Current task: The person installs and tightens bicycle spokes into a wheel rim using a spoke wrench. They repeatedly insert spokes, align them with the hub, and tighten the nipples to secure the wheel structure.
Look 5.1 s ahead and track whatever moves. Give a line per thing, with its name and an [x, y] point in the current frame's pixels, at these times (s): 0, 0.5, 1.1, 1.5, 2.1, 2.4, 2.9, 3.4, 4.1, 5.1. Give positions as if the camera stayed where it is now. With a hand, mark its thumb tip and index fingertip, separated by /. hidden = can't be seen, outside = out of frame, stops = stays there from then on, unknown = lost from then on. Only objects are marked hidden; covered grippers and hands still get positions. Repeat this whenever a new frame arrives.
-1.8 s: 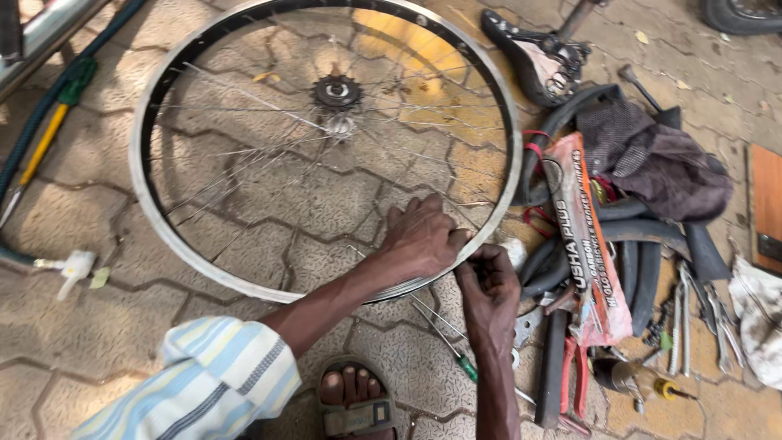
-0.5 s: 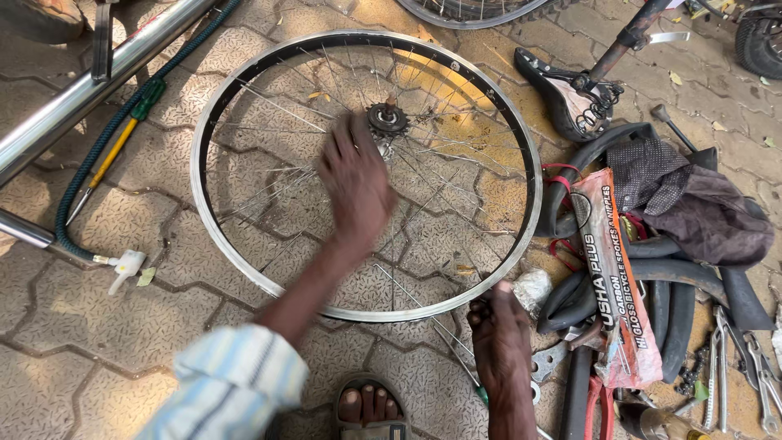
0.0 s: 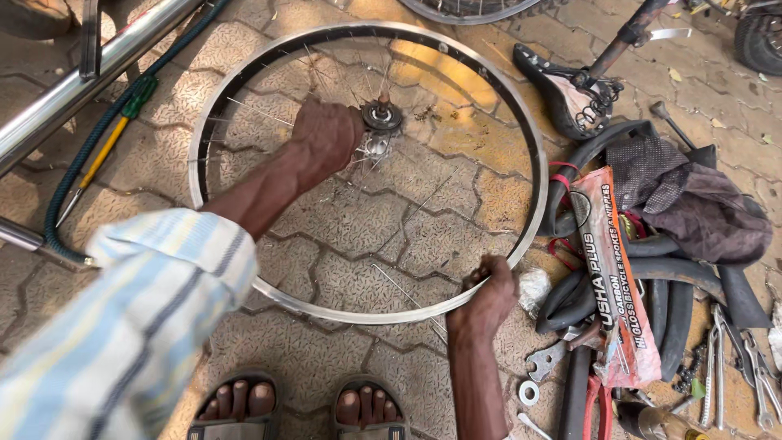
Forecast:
spoked bicycle wheel without tyre: [369, 165] [383, 155] [383, 159] [382, 158] [381, 161] [378, 163] [372, 159] [363, 156] [365, 155] [377, 154]
left hand: [352, 125]/[347, 135] [340, 153]/[362, 130] [327, 150]/[337, 135] [339, 162]/[347, 154] [415, 202]/[412, 193] [442, 221]/[414, 198] [486, 268]/[491, 271] [494, 260]/[494, 240] [496, 260]/[495, 241] [500, 264]/[509, 244]
right hand: [484, 263]/[492, 262] [513, 239]/[515, 243] [512, 242]/[524, 244] [510, 241]/[518, 244] [513, 240]/[520, 236] [514, 239]/[520, 233] [545, 250]/[549, 245] [534, 289]/[534, 281] [501, 276]/[513, 272] [502, 278]/[509, 270]

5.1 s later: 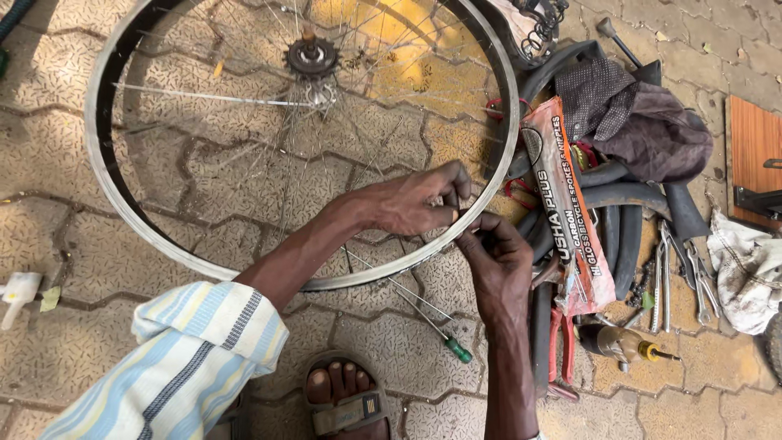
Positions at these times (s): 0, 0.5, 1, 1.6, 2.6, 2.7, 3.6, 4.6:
spoked bicycle wheel without tyre: [303, 117] [308, 115] [306, 115] [316, 127] [301, 126] stops
left hand: [453, 221]/[460, 198] [449, 206]/[461, 187] [439, 218]/[432, 207] [447, 232]/[440, 222] [439, 222]/[437, 221] [448, 226]/[440, 221] [451, 247]/[438, 205] [453, 210]/[456, 196]
right hand: [457, 235]/[463, 226] [461, 231]/[467, 224] [451, 236]/[457, 228] [459, 244]/[465, 234] [460, 245]/[462, 235] [463, 244]/[464, 238] [477, 220]/[477, 216] [482, 234]/[486, 221]

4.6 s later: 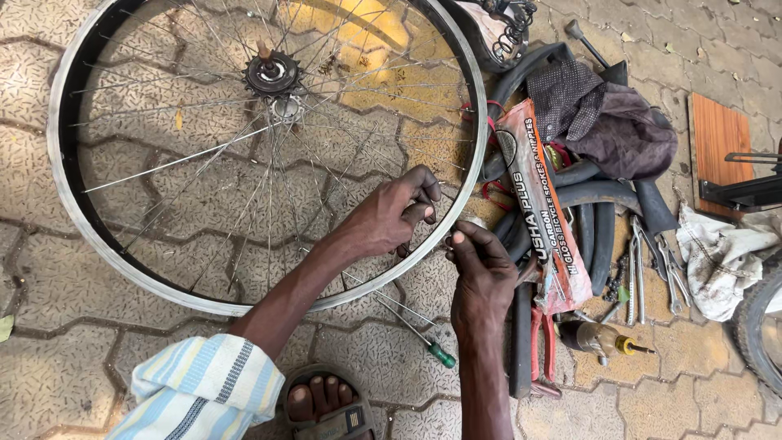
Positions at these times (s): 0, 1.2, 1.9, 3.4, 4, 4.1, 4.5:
spoked bicycle wheel without tyre: [269, 132] [271, 132] [287, 138] [262, 145] [275, 144] [276, 145] [282, 143]
left hand: [428, 215]/[430, 201] [428, 212]/[430, 200] [433, 227]/[443, 204] [431, 228]/[413, 234] [425, 236]/[407, 238] [431, 229]/[413, 236] [431, 225]/[415, 230]
right hand: [457, 237]/[461, 224] [443, 229]/[449, 221] [440, 247]/[442, 237] [434, 254]/[440, 246] [437, 254]/[441, 246] stops

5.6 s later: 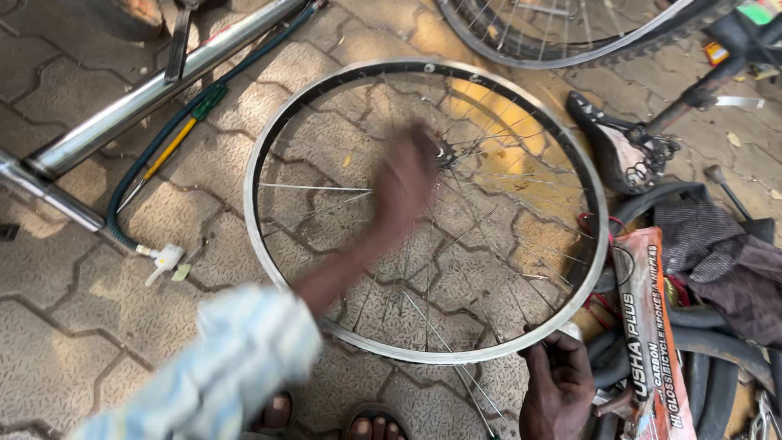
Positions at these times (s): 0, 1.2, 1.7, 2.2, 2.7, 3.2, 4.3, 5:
left hand: [415, 144]/[413, 121] [300, 94]/[300, 87] [313, 79]/[316, 73] [321, 92]/[319, 87] [350, 68]/[362, 58] [349, 69]/[360, 60] [542, 320]/[548, 303] [532, 315]/[549, 280]

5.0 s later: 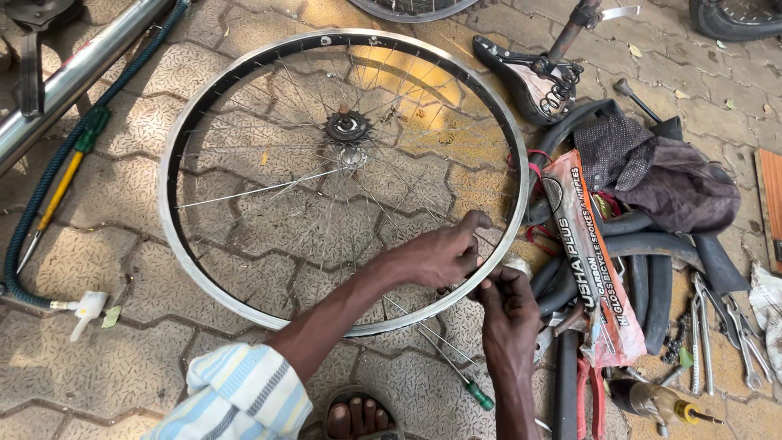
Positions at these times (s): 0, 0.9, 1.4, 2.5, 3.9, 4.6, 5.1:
left hand: [474, 259]/[484, 222] [350, 184]/[348, 185] [341, 195]/[344, 192] [434, 210]/[398, 201] [468, 260]/[469, 244] [470, 257]/[467, 243] [476, 262]/[482, 240]
right hand: [486, 281]/[485, 273] [461, 301]/[452, 305] [492, 272]/[485, 277] [498, 272]/[496, 269] [477, 283]/[489, 283] [478, 278]/[483, 271] [482, 279]/[490, 270]

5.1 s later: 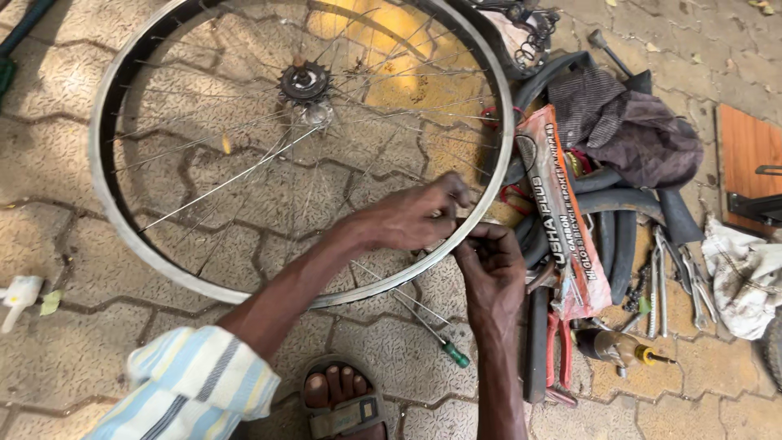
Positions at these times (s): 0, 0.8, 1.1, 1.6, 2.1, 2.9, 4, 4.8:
left hand: [454, 226]/[459, 204] [455, 218]/[465, 198] [443, 222]/[459, 196] [448, 227]/[462, 201] [456, 222]/[468, 193] [427, 235]/[427, 222] [437, 236]/[446, 212] [448, 231]/[447, 209]
right hand: [460, 243]/[467, 233] [451, 247]/[450, 244] [405, 248]/[402, 248] [424, 229]/[421, 228] [447, 237]/[447, 237] [465, 249]/[465, 240] [444, 260]/[454, 258] [452, 251]/[458, 242]

